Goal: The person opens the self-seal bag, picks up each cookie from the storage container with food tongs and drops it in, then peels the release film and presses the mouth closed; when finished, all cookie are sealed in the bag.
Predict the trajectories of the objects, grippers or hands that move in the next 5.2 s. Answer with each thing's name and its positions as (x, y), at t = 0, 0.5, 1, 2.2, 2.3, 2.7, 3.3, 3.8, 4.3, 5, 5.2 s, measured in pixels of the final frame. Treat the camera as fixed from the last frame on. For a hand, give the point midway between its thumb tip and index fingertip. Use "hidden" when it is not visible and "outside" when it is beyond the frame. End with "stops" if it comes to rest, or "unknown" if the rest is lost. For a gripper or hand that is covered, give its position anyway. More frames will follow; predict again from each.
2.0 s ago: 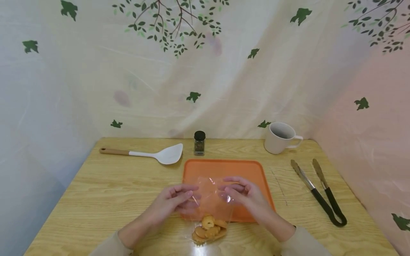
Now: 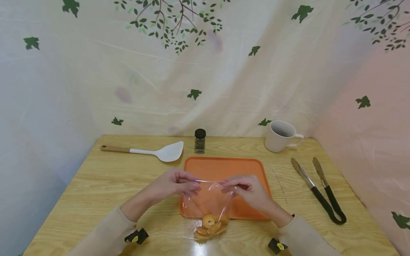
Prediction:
clear self-seal bag of cookies: (208, 211) (208, 211) (207, 212) (209, 215) (208, 215) (206, 214) (207, 213) (207, 214) (207, 222) (202, 211) (195, 200)
left hand: (199, 185) (196, 185) (193, 186) (196, 191) (195, 191) (193, 190) (191, 189) (187, 201) (198, 227) (192, 217) (184, 202)
right hand: (226, 187) (228, 186) (234, 178) (212, 193) (215, 193) (227, 190) (231, 188) (231, 194) (224, 219) (216, 207) (209, 196)

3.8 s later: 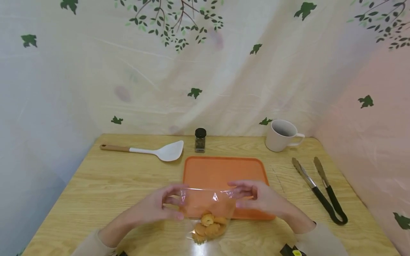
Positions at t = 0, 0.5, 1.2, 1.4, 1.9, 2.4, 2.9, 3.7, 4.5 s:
clear self-seal bag of cookies: (208, 215) (207, 223) (202, 211) (196, 200) (176, 183) (162, 186) (157, 191) (153, 196) (155, 196)
left hand: (187, 202) (198, 228) (192, 217) (184, 202) (169, 188) (152, 187) (149, 191) (145, 193) (138, 187)
right hand: (232, 194) (224, 220) (217, 208) (209, 196) (186, 175) (176, 177) (172, 179) (170, 183) (175, 179)

